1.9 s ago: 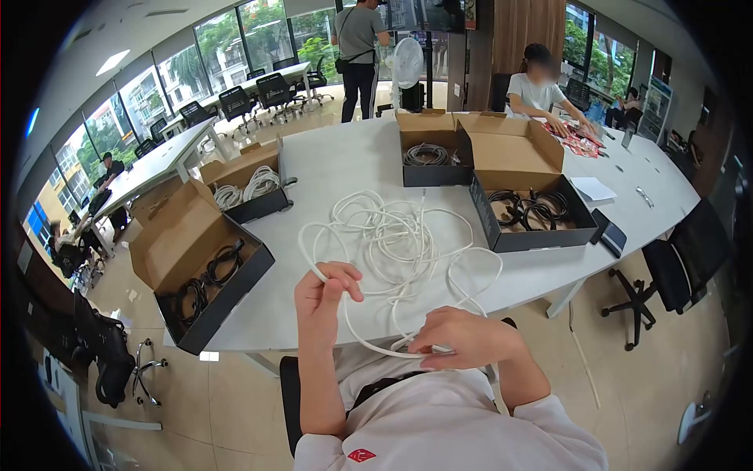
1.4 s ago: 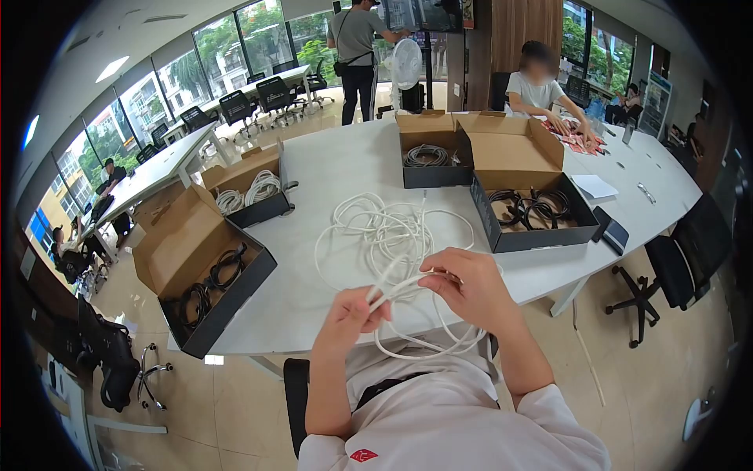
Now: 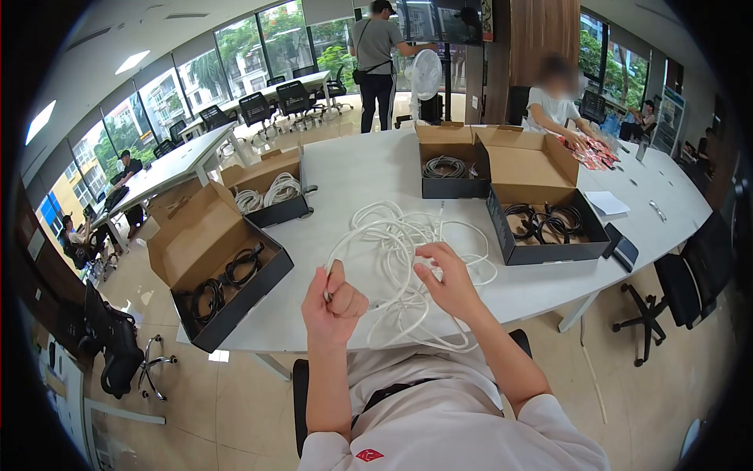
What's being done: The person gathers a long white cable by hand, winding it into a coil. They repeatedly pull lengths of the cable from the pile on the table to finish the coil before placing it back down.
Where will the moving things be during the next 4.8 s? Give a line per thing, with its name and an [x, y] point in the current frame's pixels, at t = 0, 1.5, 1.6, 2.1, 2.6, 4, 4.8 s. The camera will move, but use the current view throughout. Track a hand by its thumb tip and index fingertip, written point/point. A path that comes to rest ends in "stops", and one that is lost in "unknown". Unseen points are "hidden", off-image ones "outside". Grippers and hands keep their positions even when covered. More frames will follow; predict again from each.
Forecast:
long thick white cable: [379, 271] [401, 266] [399, 262] [416, 267] [426, 259] [424, 288] [414, 289]
left hand: [316, 266]/[329, 291] [366, 251]/[375, 249] [365, 250]/[374, 249] [383, 289]/[414, 288] [431, 348]/[390, 271] [408, 276]/[414, 282] [410, 293]/[415, 288]
right hand: [419, 265]/[420, 250] [449, 250]/[427, 253] [437, 259]/[421, 242] [459, 232]/[451, 252] [462, 229]/[456, 247] [453, 291]/[447, 222] [429, 291]/[423, 280]

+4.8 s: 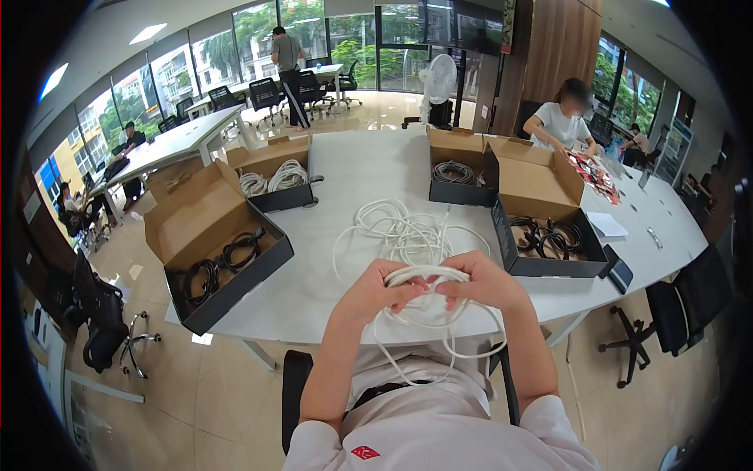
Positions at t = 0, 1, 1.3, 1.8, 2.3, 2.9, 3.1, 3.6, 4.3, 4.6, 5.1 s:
long thick white cable: [424, 288] [431, 269] [453, 238] [447, 259] [425, 264] [425, 269] [427, 274] [435, 296] [470, 275] [441, 280] [429, 299]
left hand: [421, 293]/[424, 288] [391, 238]/[398, 264] [393, 255]/[415, 248] [397, 266]/[433, 278] [404, 270]/[416, 278] [442, 312]/[435, 277] [440, 308]/[401, 242] [445, 327]/[432, 255] [438, 306]/[444, 273] [416, 269]/[426, 260] [426, 301]/[432, 293]
right hand: [439, 292]/[432, 280] [469, 238]/[454, 257] [509, 219]/[496, 242] [469, 294]/[483, 281] [429, 326]/[435, 308] [453, 307]/[423, 267] [450, 308]/[429, 278] [459, 312]/[462, 297] [502, 259]/[494, 267] [466, 273]/[457, 287] [441, 292]/[442, 273]

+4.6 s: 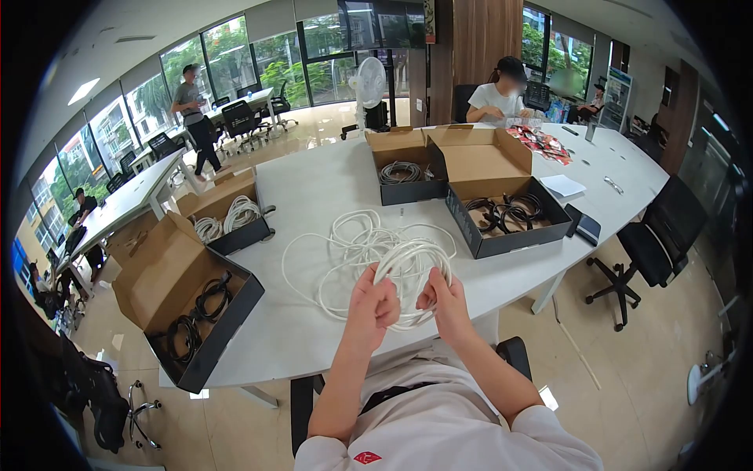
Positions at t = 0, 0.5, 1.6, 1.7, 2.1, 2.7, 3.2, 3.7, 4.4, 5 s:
long thick white cable: [412, 283] [405, 305] [378, 288] [375, 292] [396, 288] [420, 293] [387, 289] [399, 297] [453, 279] [472, 200]
thin white cable: [371, 245] [371, 245] [371, 245] [371, 245] [371, 245] [371, 245] [371, 245] [371, 245] [371, 245] [413, 280]
left hand: [386, 279]/[392, 267] [403, 307]/[407, 298] [327, 300]/[349, 319] [322, 307]/[346, 325] [369, 293]/[373, 318] [390, 289]/[373, 276] [344, 292]/[356, 293] [364, 290]/[362, 301] [349, 286]/[332, 258] [379, 288]/[373, 273]
right hand: [435, 269]/[430, 285] [415, 295]/[412, 276] [400, 282]/[398, 280] [402, 284]/[404, 267] [426, 280]/[416, 275] [436, 296]/[437, 293] [422, 272]/[420, 251] [434, 257]/[414, 272] [475, 244]/[475, 253] [506, 159]/[497, 165]

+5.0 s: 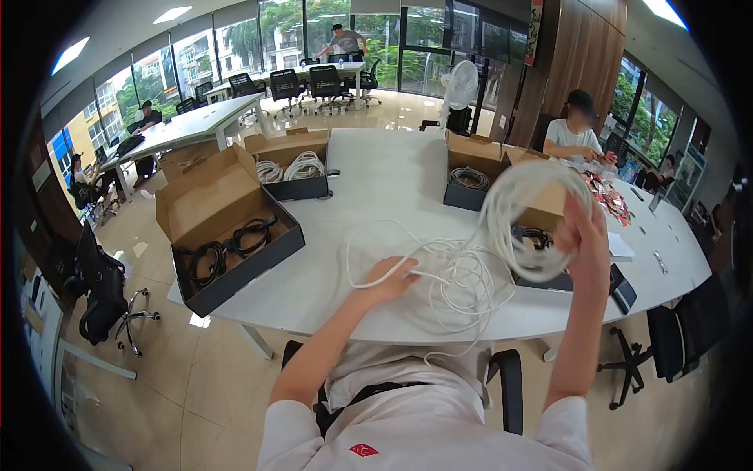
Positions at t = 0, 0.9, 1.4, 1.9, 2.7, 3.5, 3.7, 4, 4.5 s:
long thick white cable: [535, 221] [617, 168] [549, 205] [472, 192] [463, 294] [468, 292] [440, 249] [404, 240] [292, 227]
thin white cable: [453, 280] [471, 317] stops
left hand: [416, 279]/[415, 263] [369, 214]/[353, 192] [531, 195]/[530, 189] [437, 179]/[433, 193] [454, 295]/[455, 297] [457, 279]/[452, 283] [404, 231]/[404, 251] [377, 229]/[376, 245] [287, 228]/[291, 230]
right hand: [577, 193]/[567, 196] [640, 154]/[637, 158] [564, 172]/[559, 181] [549, 216]/[546, 207] [479, 294]/[486, 272] [481, 284]/[482, 267] [514, 261]/[513, 245] [473, 273]/[476, 261] [545, 244]/[537, 243]

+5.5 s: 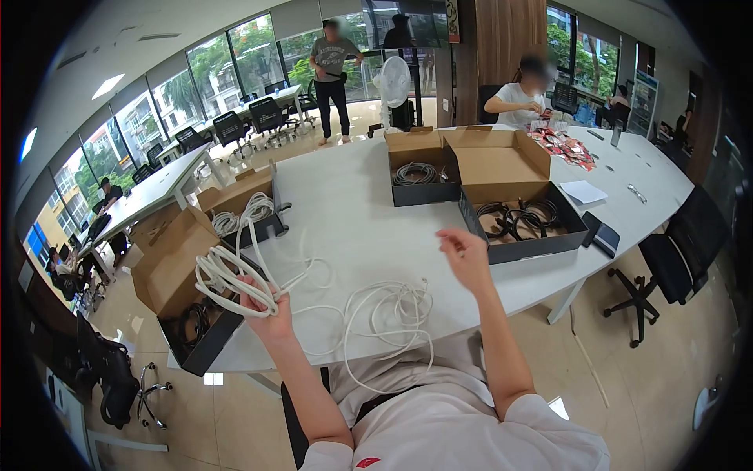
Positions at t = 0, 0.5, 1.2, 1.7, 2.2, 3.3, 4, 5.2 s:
long thick white cable: [238, 280] [213, 275] [136, 254] [158, 253] [217, 230] [243, 237] [208, 252] [234, 244]
thin white cable: [392, 316] [402, 309] [427, 307] [427, 307] [420, 313] [426, 300] [428, 303] [421, 304]
left hand: [240, 279]/[241, 284] [218, 280]/[217, 273] [127, 267]/[134, 270] [148, 262]/[155, 263] [197, 234]/[205, 244] [224, 241]/[230, 252] [196, 263]/[203, 267] [215, 249]/[221, 258]
right hand: [444, 242]/[438, 236] [356, 288]/[351, 276] [443, 191]/[444, 193] [445, 265]/[435, 246] [368, 279]/[367, 266] [371, 309]/[368, 305] [430, 211]/[443, 225] [409, 239]/[409, 245]

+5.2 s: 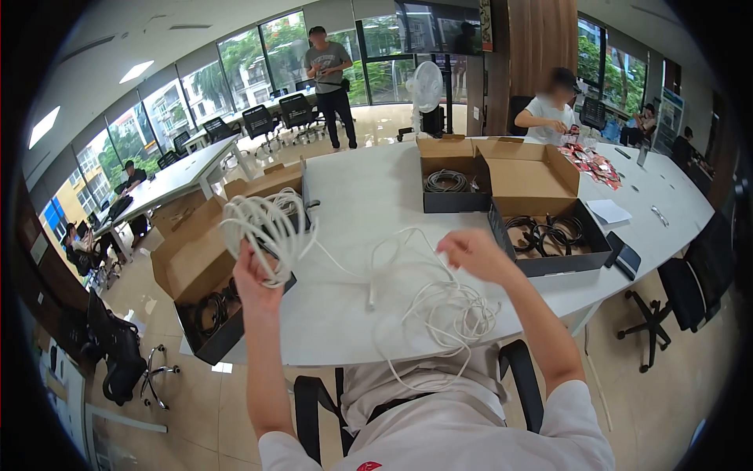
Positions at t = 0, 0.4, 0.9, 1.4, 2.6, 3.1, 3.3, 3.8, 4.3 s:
long thick white cable: [264, 238] [344, 251] [375, 268] [394, 266] [240, 274] [225, 289] [230, 288] [236, 282] [301, 281]
thin white cable: [449, 313] [459, 310] [459, 310] [459, 310] [447, 315] [441, 276] [422, 203] [403, 237] [403, 237]
left hand: [244, 241]/[249, 251] [316, 251]/[324, 264] [351, 256]/[356, 265] [374, 260]/[359, 243] [219, 292]/[221, 285] [207, 304]/[207, 305] [210, 303]/[212, 301] [217, 297]/[218, 300] [268, 290]/[267, 282]
right hand: [441, 248]/[441, 253] [395, 287]/[379, 245] [387, 297]/[394, 253] [415, 273]/[412, 262] [445, 320]/[448, 279] [430, 238]/[424, 242] [441, 182]/[438, 188] [411, 230]/[429, 198] [373, 281]/[370, 275]

